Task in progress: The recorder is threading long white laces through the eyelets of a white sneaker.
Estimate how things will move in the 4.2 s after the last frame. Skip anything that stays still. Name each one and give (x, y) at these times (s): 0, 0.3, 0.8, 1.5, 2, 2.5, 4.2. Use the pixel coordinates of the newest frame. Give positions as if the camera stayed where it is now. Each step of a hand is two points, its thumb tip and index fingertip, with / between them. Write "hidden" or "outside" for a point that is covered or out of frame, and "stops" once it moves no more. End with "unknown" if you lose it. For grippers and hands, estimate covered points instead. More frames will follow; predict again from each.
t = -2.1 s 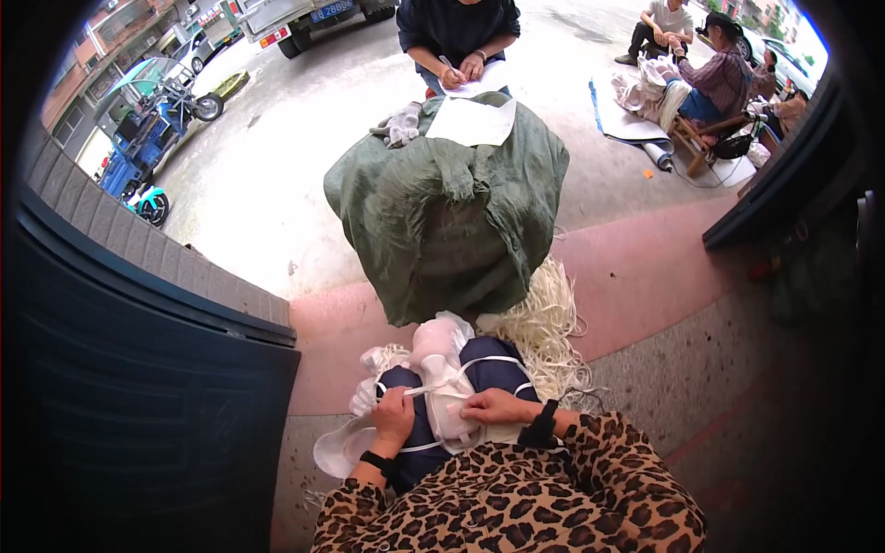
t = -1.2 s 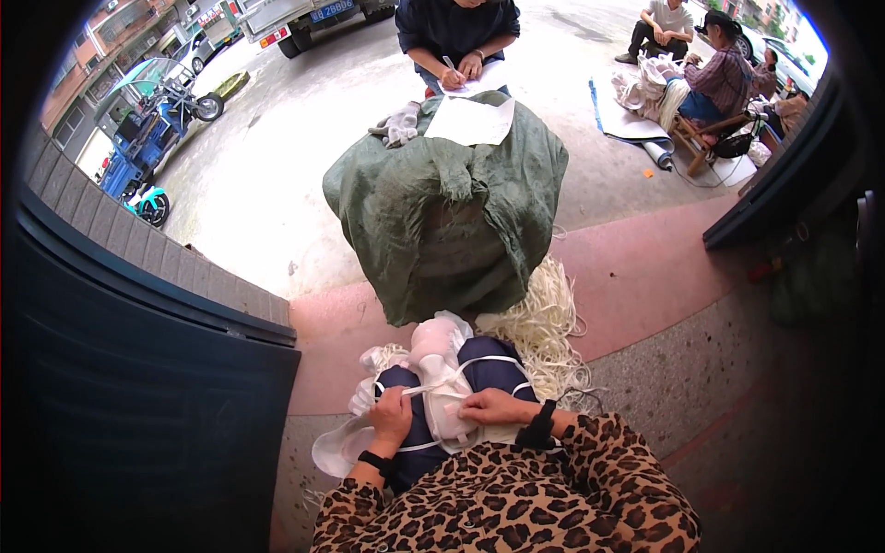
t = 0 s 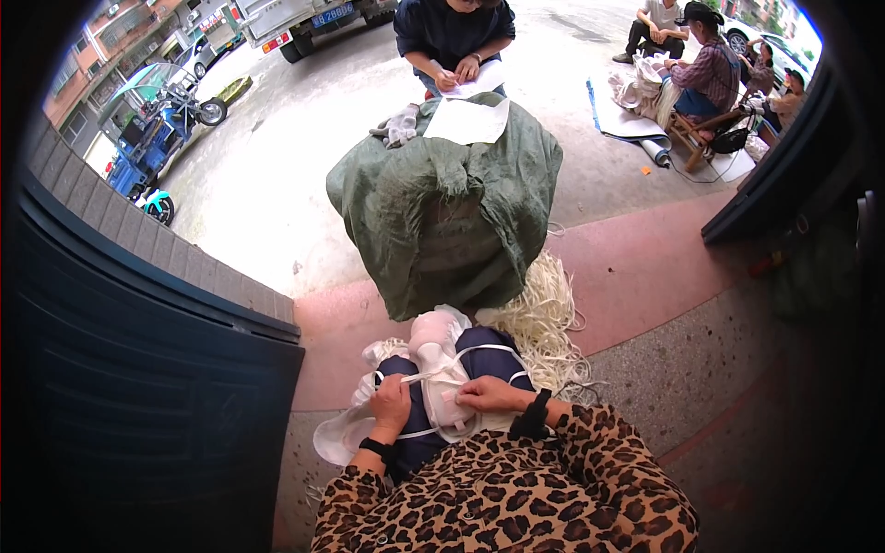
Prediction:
long white shoelace: (437, 372) (442, 376) (461, 357) (501, 343) (497, 320) (497, 319) (456, 348)
left hand: (404, 383)/(402, 379) (401, 379)/(400, 374) (396, 367)/(401, 369) (446, 357)/(444, 357) (466, 356)/(465, 351) (443, 346)/(450, 338) (437, 351)/(440, 348)
right hand: (460, 400)/(461, 401) (461, 388)/(464, 391) (579, 260)/(522, 243) (675, 204)/(648, 198) (625, 186)/(596, 184) (645, 158)/(618, 157) (573, 138)/(545, 153)

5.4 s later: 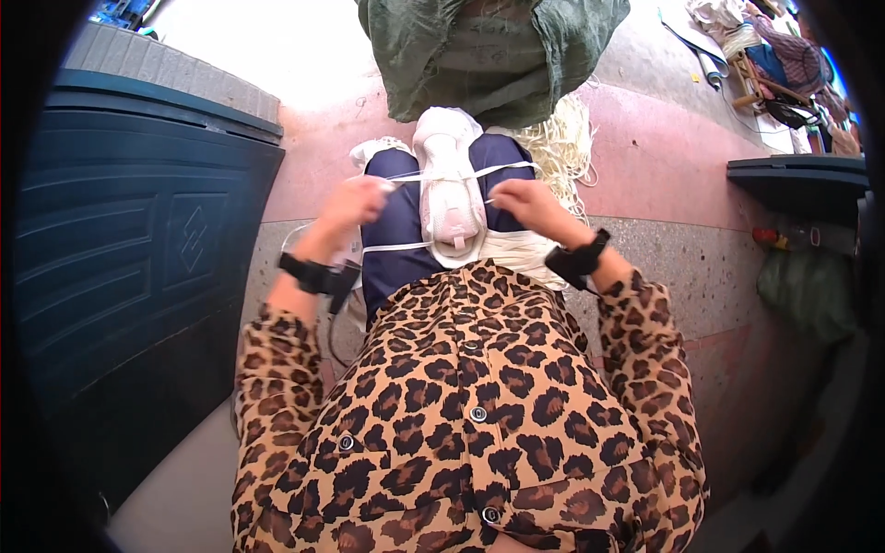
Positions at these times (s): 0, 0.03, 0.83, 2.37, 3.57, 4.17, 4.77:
white sneaker: (449, 185) (449, 185) (449, 185) (452, 175) (451, 188) (446, 183) (450, 167)
long white shoelace: (449, 177) (450, 177) (445, 177) (457, 174) (525, 173) (446, 183) (452, 173)
left hand: (360, 186)/(368, 190) (401, 200)/(407, 205) (416, 190)/(413, 194) (449, 194)/(442, 188) (449, 158)/(450, 157) (419, 176)/(420, 172) (402, 195)/(403, 190)
right hand: (514, 191)/(511, 190) (490, 199)/(488, 198) (476, 179)/(475, 177) (473, 191)/(471, 185) unknown

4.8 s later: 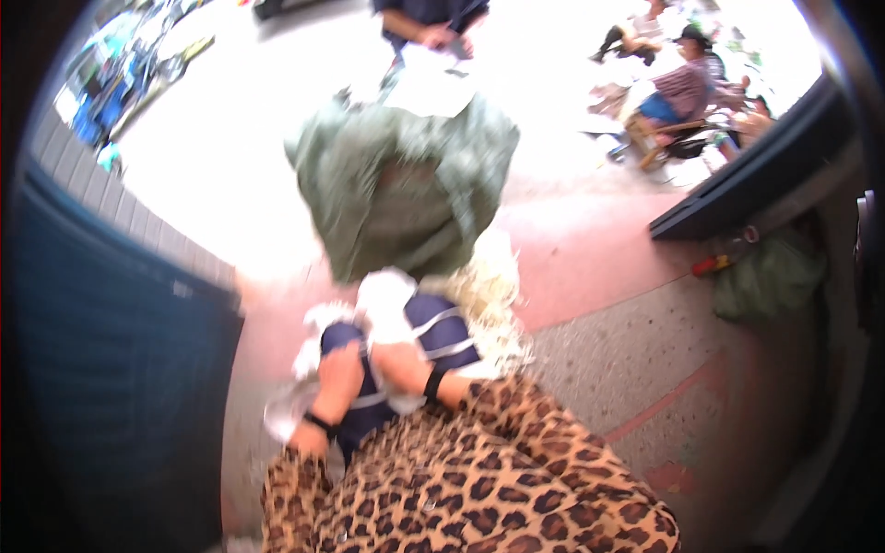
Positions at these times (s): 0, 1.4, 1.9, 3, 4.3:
long white shoelace: (393, 332) (386, 350) (393, 346) stops
left hand: (355, 357)/(355, 352) (165, 344)/(171, 350) (370, 358)/(372, 365) (372, 356)/(368, 360) (381, 364)/(374, 358)
right hand: (384, 361)/(383, 359) (659, 264)/(658, 268) (429, 349)/(427, 346) (422, 341)/(423, 342) (419, 337)/(422, 344)

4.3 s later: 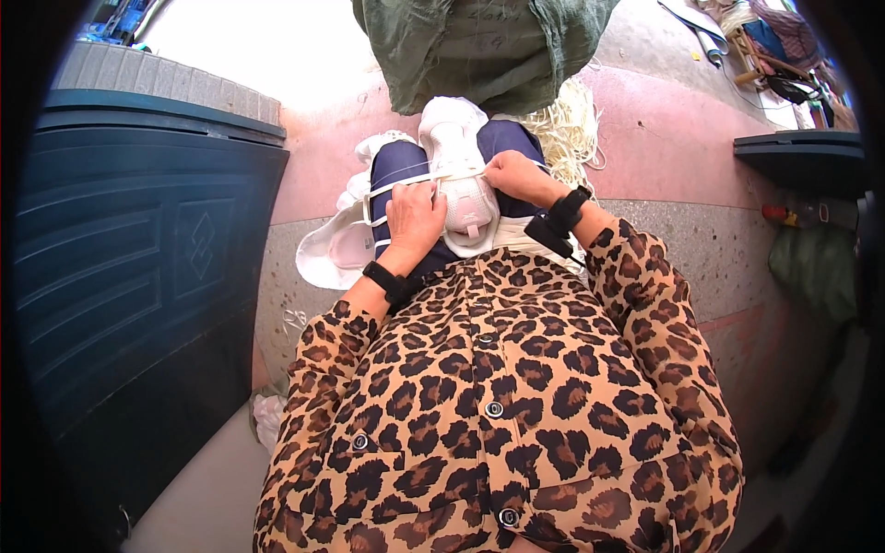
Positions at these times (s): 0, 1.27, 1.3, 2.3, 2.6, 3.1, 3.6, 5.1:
white sneaker: (460, 174) (455, 166) (456, 165) (459, 154) (462, 152) (461, 167) stops
long white shoelace: (455, 173) (454, 174) (455, 175) (461, 155) (467, 150) (533, 179) (582, 213) (542, 169)
left hand: (441, 198)/(433, 190) (489, 218)/(496, 209) (483, 211)/(490, 202) (457, 153)/(448, 132) (449, 150)/(442, 130) (482, 171)/(476, 148) (480, 170)/(480, 146) (415, 191)/(416, 187)
right hand: (490, 171)/(493, 180) (493, 185)/(501, 181) (494, 185)/(500, 181) (462, 197)/(464, 195) (461, 199)/(463, 195) (743, 205)/(729, 192) (825, 365)/(829, 347) (781, 149)/(817, 120)

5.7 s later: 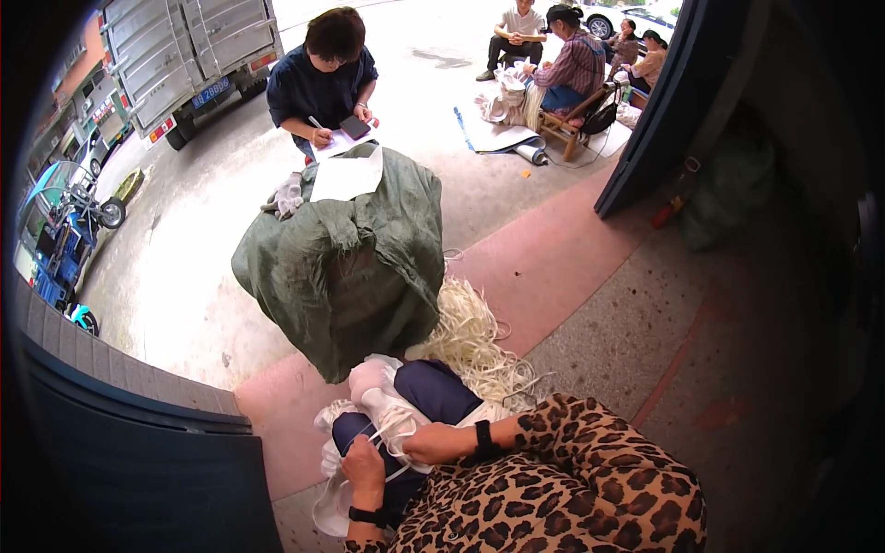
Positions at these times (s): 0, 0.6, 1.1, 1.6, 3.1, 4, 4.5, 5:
long white shoelace: (387, 426) (384, 425) (385, 420) (395, 422) (415, 422) (388, 436) (396, 422) (410, 414)
left hand: (369, 443)/(367, 442) (376, 445)/(371, 442) (380, 439)/(380, 444) (336, 442)/(339, 436) (391, 462)/(389, 466) (335, 454)/(343, 452) (398, 438)/(394, 439) (397, 437)/(395, 442)
right hand: (415, 456)/(415, 453) (397, 444)/(398, 439) (393, 441)/(396, 438) (419, 412)/(425, 420) (507, 345)/(511, 346) (427, 443)/(417, 438) (443, 418)/(430, 417) (571, 261)/(554, 241)

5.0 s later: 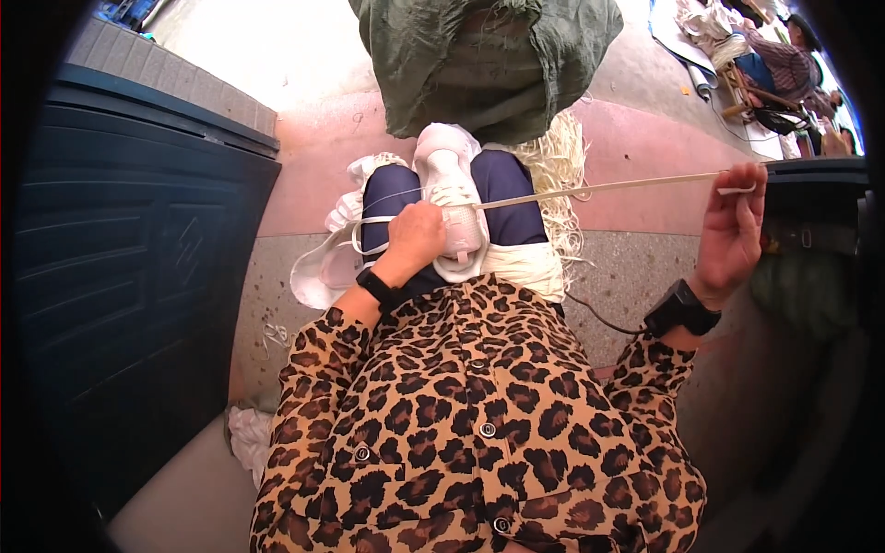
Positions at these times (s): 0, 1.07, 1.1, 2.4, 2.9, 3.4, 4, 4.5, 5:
long white shoelace: (484, 206) (447, 203) (445, 202) (450, 204) (449, 201) (446, 211) (444, 218) (451, 206) (455, 221)
left hand: (436, 224)/(430, 228) (445, 220)/(442, 218) (444, 219)/(442, 216) (447, 216)/(441, 219) (451, 227)/(446, 248) (457, 233)/(457, 249) (443, 242)/(453, 231) (446, 217)/(442, 213) (223, 276)/(220, 279)
right hand: (760, 197)/(755, 165) (465, 220)/(464, 214) (465, 222)/(464, 215) (461, 208)/(461, 222) (478, 210)/(479, 210) (465, 213)/(466, 221) (461, 228)/(453, 212) (452, 232)/(445, 224) (622, 251)/(620, 255)

